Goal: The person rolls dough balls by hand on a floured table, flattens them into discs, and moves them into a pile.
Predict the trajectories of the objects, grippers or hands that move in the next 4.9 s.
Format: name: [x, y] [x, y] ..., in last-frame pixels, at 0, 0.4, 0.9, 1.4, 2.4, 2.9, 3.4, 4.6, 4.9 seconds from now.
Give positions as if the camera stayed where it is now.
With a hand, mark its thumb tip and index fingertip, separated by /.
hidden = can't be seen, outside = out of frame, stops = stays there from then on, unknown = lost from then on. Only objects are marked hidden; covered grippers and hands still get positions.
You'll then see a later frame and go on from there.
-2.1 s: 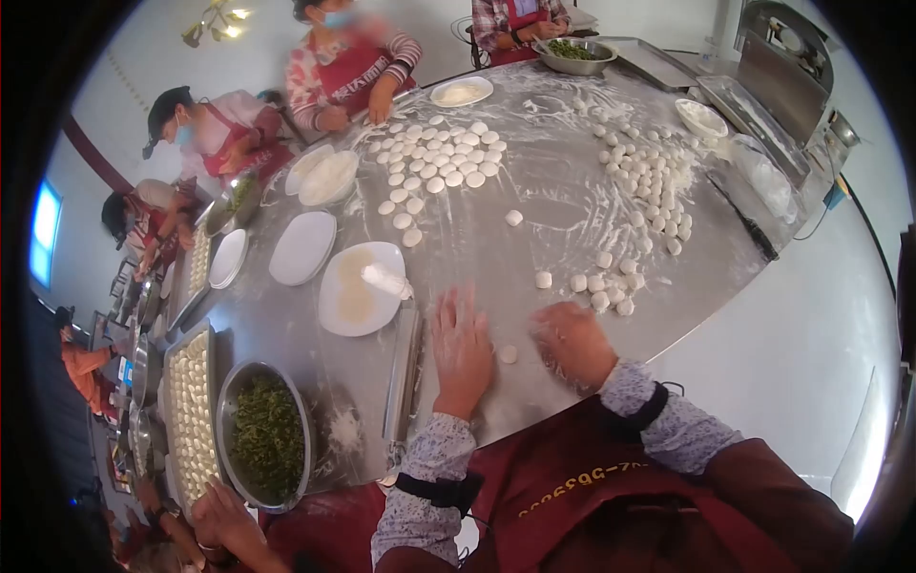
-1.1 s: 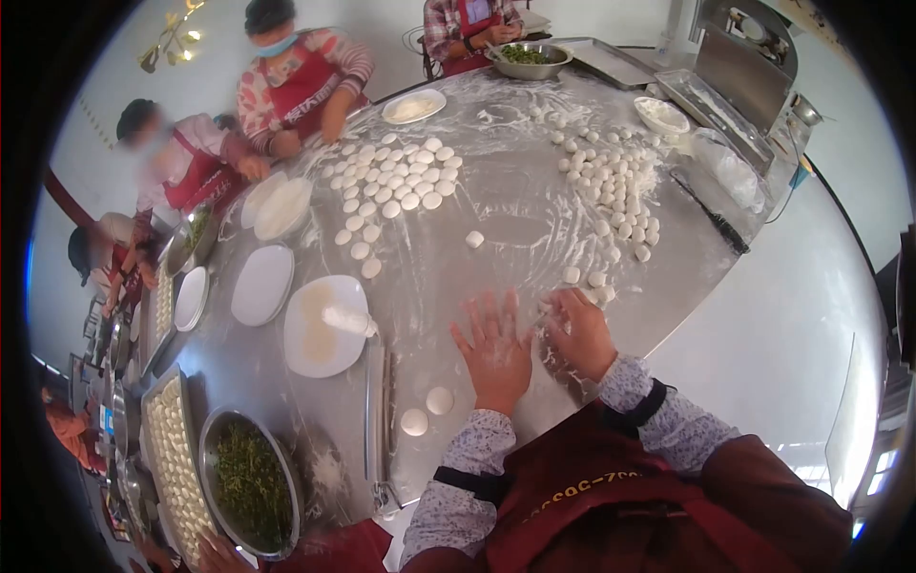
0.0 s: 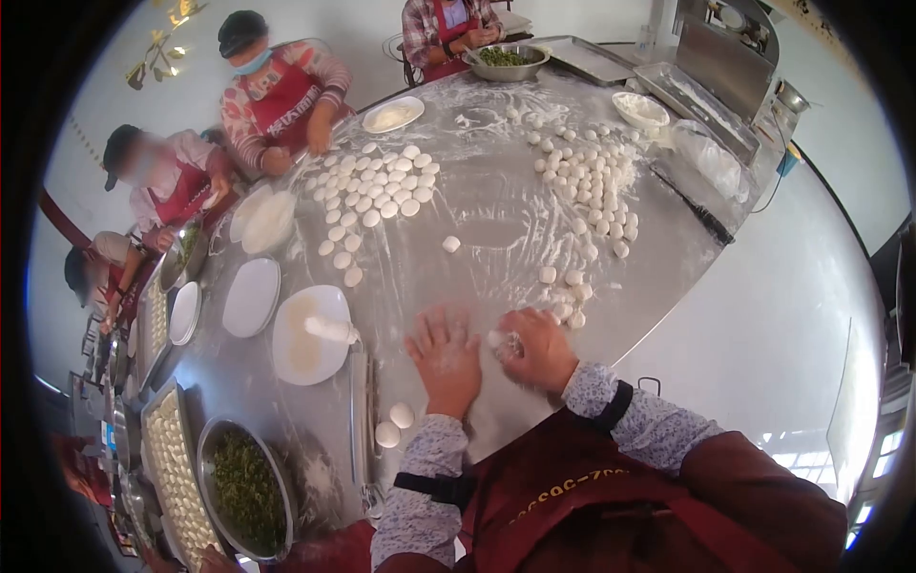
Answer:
white dough piece: [497, 340] [480, 355] [459, 372] [440, 389] stops
white dough piece: hidden hidden [496, 358] [487, 365] [469, 380] stops
white dough piece: hidden hidden hidden hidden hidden hidden [555, 339] [484, 359] [465, 364]
white dough piece: hidden hidden hidden hidden hidden [557, 320] [557, 320] [533, 343] [527, 342]
left hand: [477, 340]/[462, 307] [496, 309]/[474, 268] [468, 347]/[454, 312] [521, 320]/[513, 283] [517, 358]/[512, 338] [497, 333]/[492, 313] [521, 307]/[517, 274] [498, 330]/[484, 291] [552, 314]/[545, 274]
right hand: [504, 349]/[501, 326] [524, 341]/[519, 319] [500, 367]/[495, 346] [554, 335]/[548, 316] [534, 359]/[526, 336] [535, 369]/[530, 347] [543, 368]/[540, 346] [519, 362]/[522, 340] [587, 302]/[593, 282]

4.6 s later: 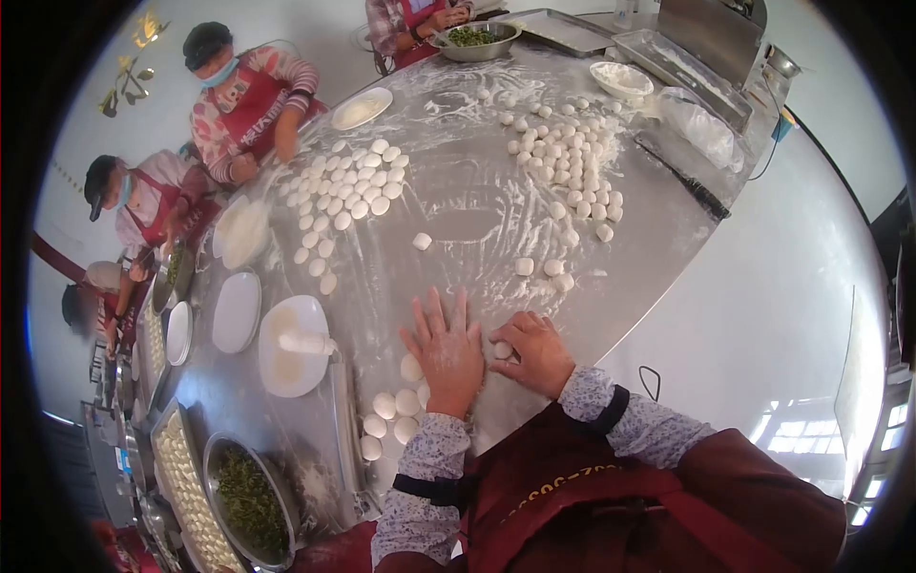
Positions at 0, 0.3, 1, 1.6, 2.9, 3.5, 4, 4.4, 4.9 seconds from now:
white dough piece: [445, 375] [426, 381] [426, 381] [426, 381] hidden hidden hidden hidden hidden
white dough piece: [502, 350] [492, 353] [453, 368] [453, 368] hidden hidden hidden hidden hidden
white dough piece: [422, 241] [422, 241] [422, 241] [422, 241] [422, 241] [434, 280] [445, 316] [400, 362] [400, 362]
left hand: [474, 329]/[457, 291] [532, 309]/[520, 267] [538, 308]/[528, 266] [488, 316]/[471, 279] [508, 234]/[490, 194] [435, 250]/[434, 234] [450, 324]/[445, 306] [443, 292]/[419, 253] [497, 285]/[487, 250]
right hand: [498, 362]/[500, 339] [567, 294]/[572, 273] [559, 296]/[557, 270] [513, 356]/[510, 336] [588, 295]/[586, 285] stops

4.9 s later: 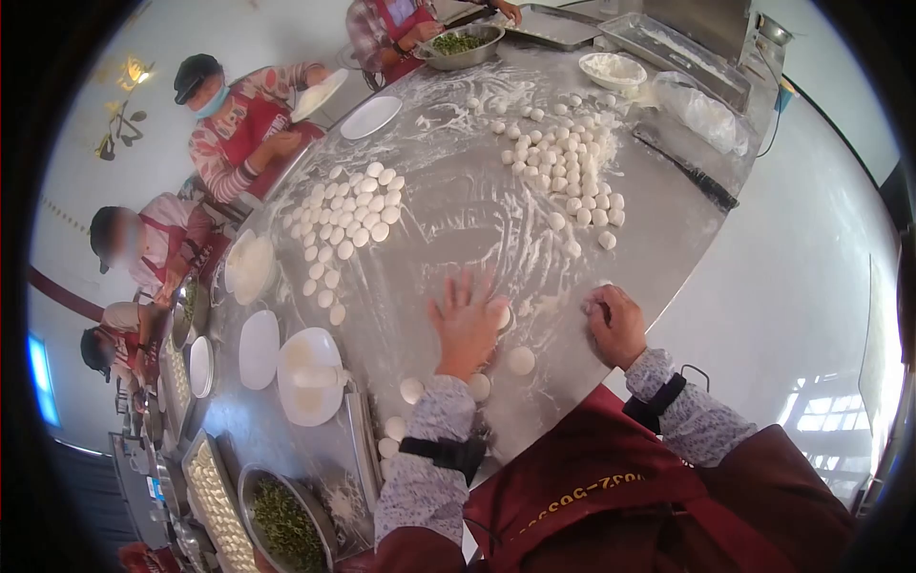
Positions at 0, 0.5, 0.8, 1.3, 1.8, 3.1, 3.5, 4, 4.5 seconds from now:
white dough piece: hidden hidden hidden hidden hidden [457, 402] [396, 444] stops
white dough piece: hidden hidden hidden hidden hidden hidden hidden [479, 405] [457, 424]
batch of dough discs: hidden [435, 408] [427, 405] [381, 261] [381, 261] hidden hidden hidden hidden
left hand: [501, 304]/[488, 269] [449, 440]/[401, 412] [479, 432]/[425, 404] [532, 328]/[530, 288] [442, 325]/[419, 297] [466, 408]/[455, 395] [428, 389]/[409, 365] [460, 366]/[441, 334] [506, 358]/[488, 323]
right hand: [596, 307]/[593, 300] [594, 306]/[594, 299] [593, 311]/[592, 306] [594, 310]/[592, 305] [632, 239]/[639, 216] [545, 317]/[536, 297] [507, 392]/[498, 375] [486, 404]/[484, 385] [532, 314]/[522, 289]

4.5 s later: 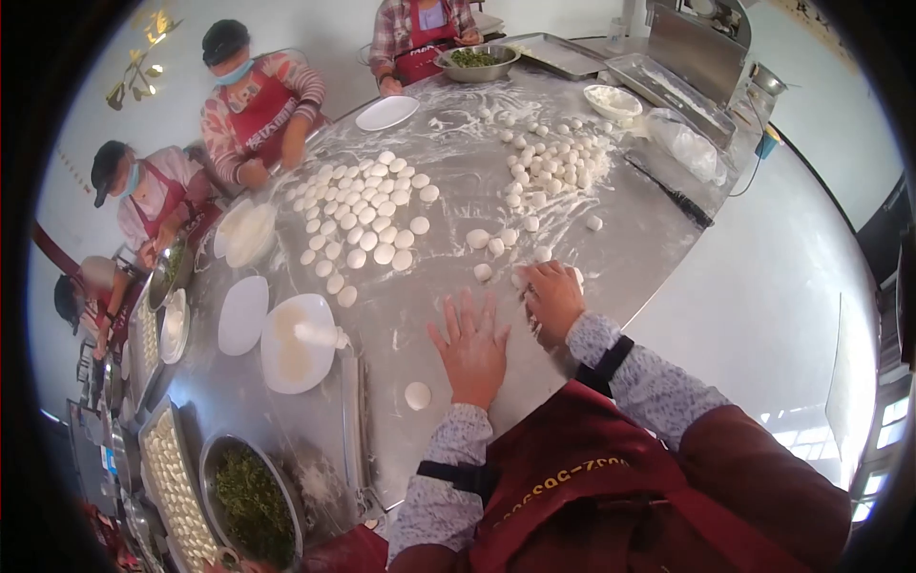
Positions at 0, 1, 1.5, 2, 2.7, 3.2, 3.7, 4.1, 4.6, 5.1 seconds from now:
white dough piece: [458, 387] [411, 418] stops
white dough piece: hidden hidden [483, 373] [475, 378] [459, 387] [455, 379] stops
white dough piece: hidden hidden hidden hidden hidden hidden [556, 332] [571, 330] [525, 352] [511, 366]
left hand: [503, 334]/[489, 299] [509, 337]/[500, 302] [457, 355]/[443, 321] [526, 335]/[519, 297] [451, 373]/[447, 361] unknown
right hand: [529, 295]/[522, 271] [544, 301]/[542, 280] [487, 379]/[486, 361] [568, 309]/[565, 285] [559, 331]/[560, 319] unknown

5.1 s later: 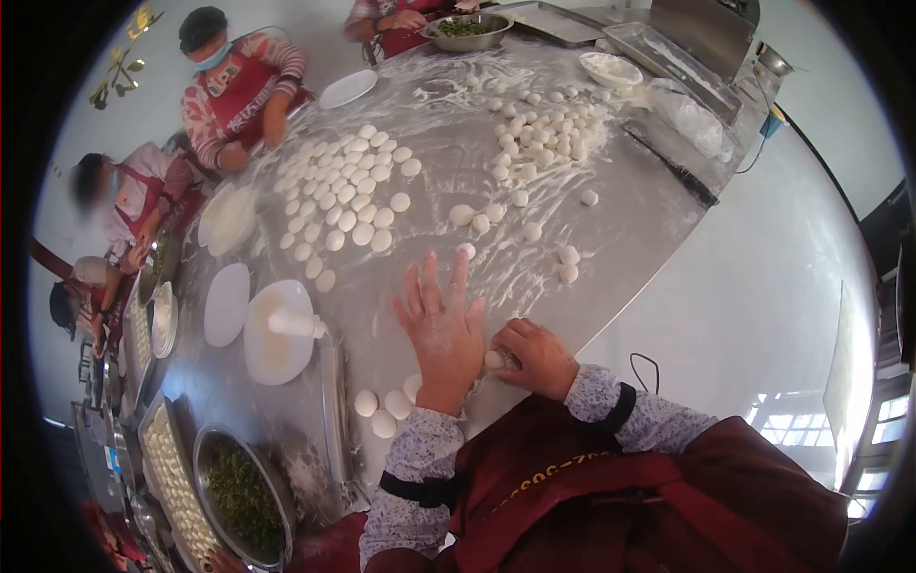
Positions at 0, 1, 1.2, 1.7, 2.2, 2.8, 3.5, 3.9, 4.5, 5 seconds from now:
white dough piece: [494, 358] [414, 368] stops
white dough piece: hidden hidden [556, 272] [499, 334] hidden hidden [466, 349] stops
white dough piece: [531, 231] [531, 231] [531, 231] [531, 231] [527, 269] [522, 319] hidden hidden [515, 314] [515, 314]
white dough piece: [465, 251] [465, 251] [465, 251] [465, 251] [465, 251] [465, 251] [465, 251] [469, 280] [447, 288] [447, 288]
white dough piece: hidden hidden hidden hidden hidden hidden hidden hidden [550, 288] [553, 314]
left hand: [479, 301]/[462, 255] [531, 297]/[522, 251] [542, 300]/[534, 261] [483, 298]/[466, 261] [538, 292]/[526, 257] [489, 304]/[477, 271] [537, 283]/[535, 246] [468, 294]/[465, 273] [437, 267]/[427, 238] [487, 261]/[477, 224]
right hand: [498, 369]/[495, 343] [560, 291]/[560, 264] [564, 281]/[556, 257] [506, 333]/[504, 315] [540, 247]/[532, 221] [524, 319]/[525, 310] [567, 247]/[562, 229] [498, 243]/[480, 223] [552, 299]/[550, 278] [551, 322]/[556, 304]

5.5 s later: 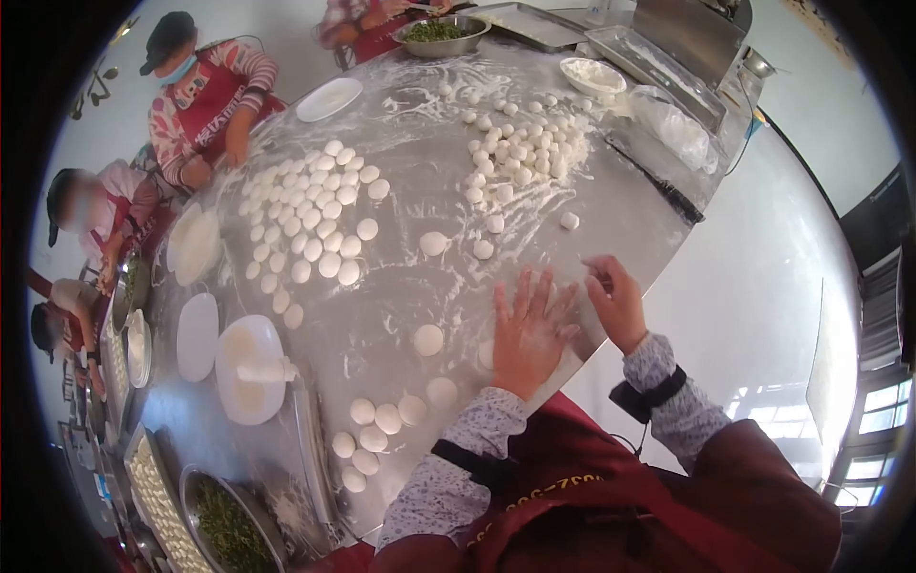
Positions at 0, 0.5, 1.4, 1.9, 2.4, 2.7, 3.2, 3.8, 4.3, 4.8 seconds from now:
white dough piece: [428, 340] [428, 340] [428, 340] [428, 340] [428, 340] [428, 340] [428, 340] [428, 340] [442, 276] hidden
white dough piece: [484, 248] [493, 285] hidden hidden hidden hidden hidden hidden hidden hidden
white dough piece: [494, 223] [494, 223] [494, 223] [494, 223] [498, 279] [501, 317] hidden hidden hidden hidden
batch of dough discs: hidden hidden hidden hidden [391, 408] [391, 408] [391, 408] [388, 408] [412, 320] [388, 216]
left hand: [575, 330]/[573, 287] [452, 329]/[440, 294] [529, 314]/[527, 274] [532, 287]/[521, 233] [519, 322]/[505, 284] [481, 323]/[469, 287] [557, 305]/[550, 266] [419, 444]/[376, 412] [453, 342]/[401, 301] [517, 336]/[535, 293]
right hand: [590, 281]/[586, 264] [500, 289]/[488, 271] [566, 242]/[566, 223] [545, 332]/[545, 319] [509, 239]/[491, 214] [510, 325]/[511, 311] [576, 307]/[571, 291] [567, 308]/[565, 294] [560, 318]/[557, 304] [559, 322]/[556, 303]

